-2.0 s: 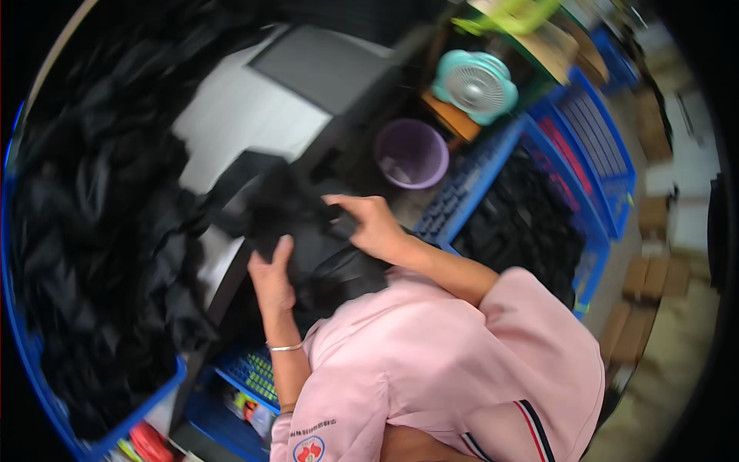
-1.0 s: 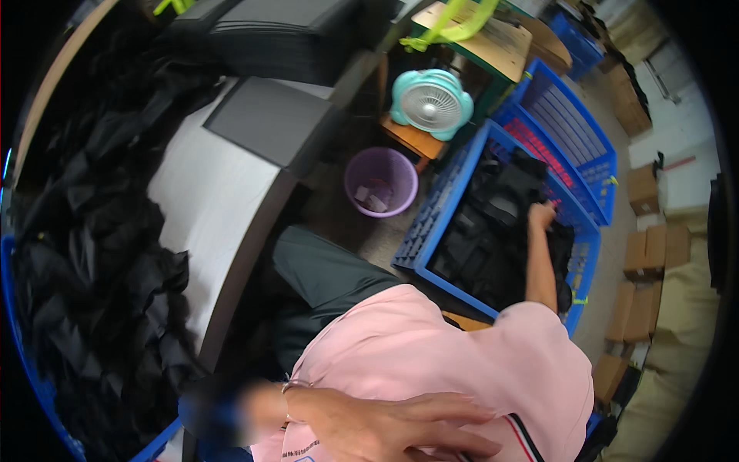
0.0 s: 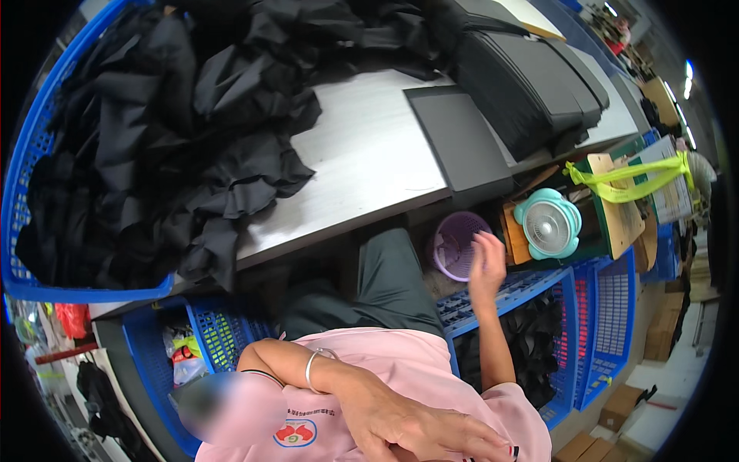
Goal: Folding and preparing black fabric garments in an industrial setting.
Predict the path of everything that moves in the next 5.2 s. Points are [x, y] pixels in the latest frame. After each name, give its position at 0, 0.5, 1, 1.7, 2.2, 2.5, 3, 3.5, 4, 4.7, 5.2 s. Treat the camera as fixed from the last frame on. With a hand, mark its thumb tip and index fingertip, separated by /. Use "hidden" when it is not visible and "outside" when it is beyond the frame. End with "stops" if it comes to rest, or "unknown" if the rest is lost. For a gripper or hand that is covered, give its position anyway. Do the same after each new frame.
black fabric bag: [240, 76] [240, 76] [353, 162] [398, 189] [415, 193] [422, 209] [412, 233] [415, 218] [397, 181] [396, 224] [390, 280]
left hand: outside [361, 413]/[375, 411] [352, 252]/[333, 213] [390, 232]/[376, 204] [392, 238]/[397, 210] [397, 241]/[411, 223] [431, 336]/[423, 321] [384, 265]/[389, 259] [373, 143]/[375, 141] [387, 222]/[385, 218] [380, 242]/[395, 241]
right hand: [479, 246]/[479, 238] [285, 114]/[272, 96] [418, 132]/[410, 133] [386, 244]/[379, 257] [394, 246]/[399, 250] [393, 264]/[399, 254] [398, 147]/[386, 147] [401, 145]/[391, 159] [371, 197]/[368, 191] [423, 213]/[444, 178] [397, 204]/[387, 211]

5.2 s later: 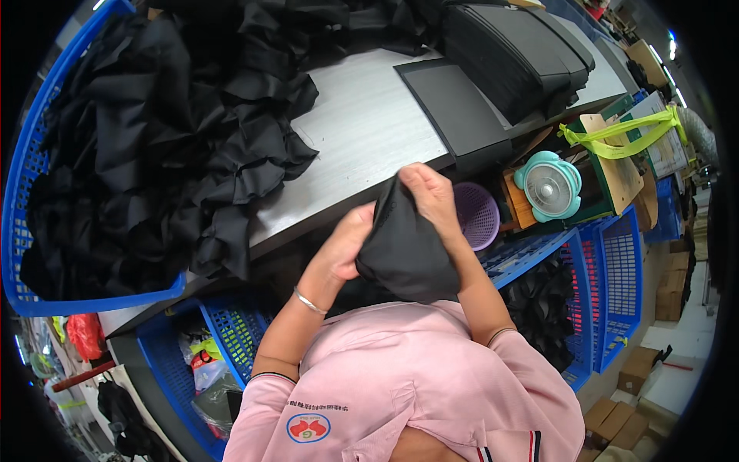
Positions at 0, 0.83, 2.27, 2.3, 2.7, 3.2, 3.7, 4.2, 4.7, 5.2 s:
black fabric bag: [404, 248] [349, 233] [348, 270] [348, 270] [360, 251] [357, 220] [371, 115] [379, 104] [369, 96] [371, 94]
left hand: [390, 210]/[405, 208] [380, 177]/[374, 143] [374, 260]/[372, 228] [374, 259]/[371, 227] [402, 258]/[402, 231] [360, 233]/[368, 214] [358, 172]/[365, 163] [366, 142]/[370, 128] [370, 144]/[366, 133] [333, 131]/[335, 119]
right hand: [402, 171]/[393, 181] [379, 261]/[373, 261] [401, 203]/[407, 214] [399, 208]/[410, 220] [426, 181]/[409, 182] [426, 239]/[428, 236] [443, 63]/[440, 55] [412, 149]/[400, 139] [417, 135]/[410, 131] [432, 129]/[433, 116]

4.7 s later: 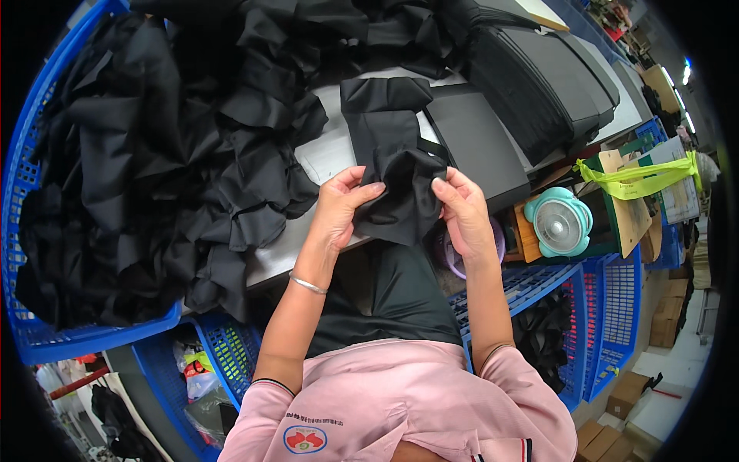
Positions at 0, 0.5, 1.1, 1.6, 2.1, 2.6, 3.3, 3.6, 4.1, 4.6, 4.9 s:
black fabric bag: [393, 156] [394, 149] [391, 158] [391, 158] [391, 158] [385, 142] [412, 175] [414, 188] [407, 203] [393, 209] [396, 200]
dark gray stiffener sheet: [479, 141] [479, 141] [476, 135] [414, 208] [376, 246] [414, 259] hidden hidden hidden hidden hidden
left hand: [383, 185]/[379, 171] [342, 165]/[346, 153] [405, 224]/[402, 207] [408, 266]/[423, 198] [396, 254]/[409, 240] [357, 195]/[355, 176] [403, 278]/[435, 251] [398, 272]/[377, 216] [385, 260]/[385, 226] [395, 269]/[399, 233] [393, 267]/[395, 226]
right hand: [436, 183]/[428, 174] [452, 171]/[455, 157] [469, 155]/[474, 157] [447, 287]/[447, 281] [428, 283]/[449, 263] [437, 288]/[437, 258] [410, 207]/[405, 194] [436, 198]/[423, 182] [439, 207]/[426, 192] [429, 219]/[407, 215] [425, 206]/[405, 201]

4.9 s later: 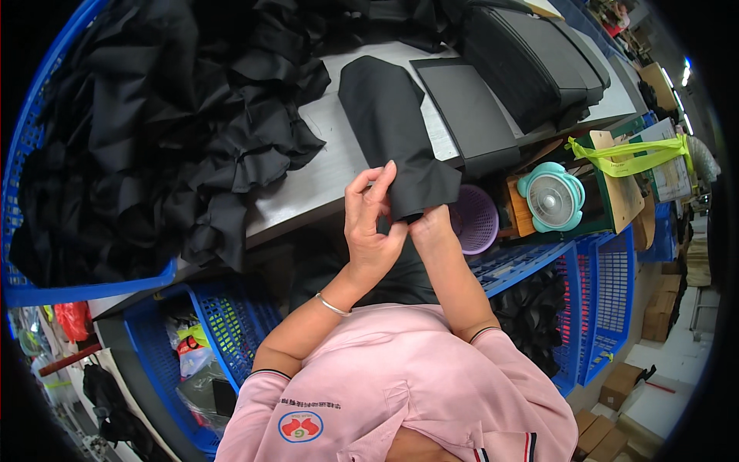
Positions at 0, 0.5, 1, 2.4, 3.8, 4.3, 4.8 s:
black fabric bag: [396, 136] [405, 123] [408, 121] [399, 106] [401, 158] [384, 153] [404, 160]
left hand: [391, 214]/[395, 167] [355, 195]/[361, 175] [387, 202]/[393, 212] [413, 164]/[428, 148] [415, 130]/[422, 99] [354, 262]/[355, 248] [354, 237]/[356, 248]
right hand: [421, 159]/[403, 155] [402, 166]/[392, 159] [385, 193]/[382, 168] [371, 183]/[375, 157] [384, 242]/[382, 223] [354, 261]/[346, 231] [476, 126]/[480, 116]

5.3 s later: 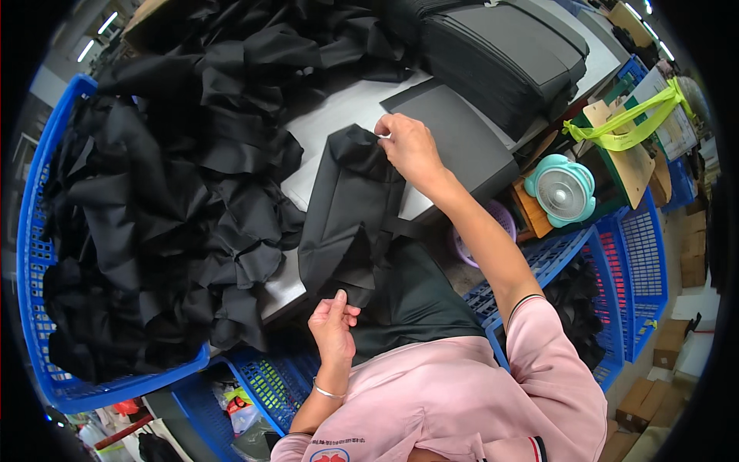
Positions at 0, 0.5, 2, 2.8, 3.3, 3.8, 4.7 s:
black fabric bag: [350, 217] [354, 213] [440, 288] [568, 361] hidden hidden hidden
black fabric bag: [256, 225] [256, 225] [256, 225] [256, 225] [256, 225] [265, 232] [342, 199]
left hand: [340, 293]/[343, 302] [340, 293]/[342, 302] [359, 313]/[360, 293] [392, 314]/[395, 304] [386, 309]/[391, 297] [353, 301]/[356, 284] [363, 235]/[328, 199]
right hand: [383, 140]/[382, 131] [393, 149]/[391, 144] [496, 293]/[491, 280] [594, 373]/[590, 372] [460, 199]/[458, 192] [313, 218]/[310, 212] [401, 228]/[399, 223]

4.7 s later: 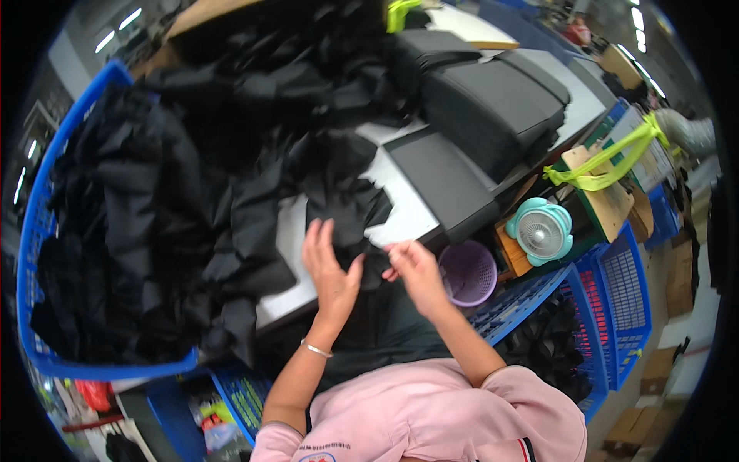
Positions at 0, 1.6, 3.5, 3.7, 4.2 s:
black fabric bag: [344, 225] [416, 299] [439, 263] [422, 264] [357, 299]
left hand: [358, 260]/[332, 224] [458, 344]/[459, 334] [476, 320]/[485, 312] [405, 267]/[409, 269] [303, 223]/[310, 221]
right hand: [393, 255]/[391, 251] [393, 233]/[387, 211] [411, 232]/[409, 210] [396, 254]/[394, 234] [405, 354]/[395, 338]

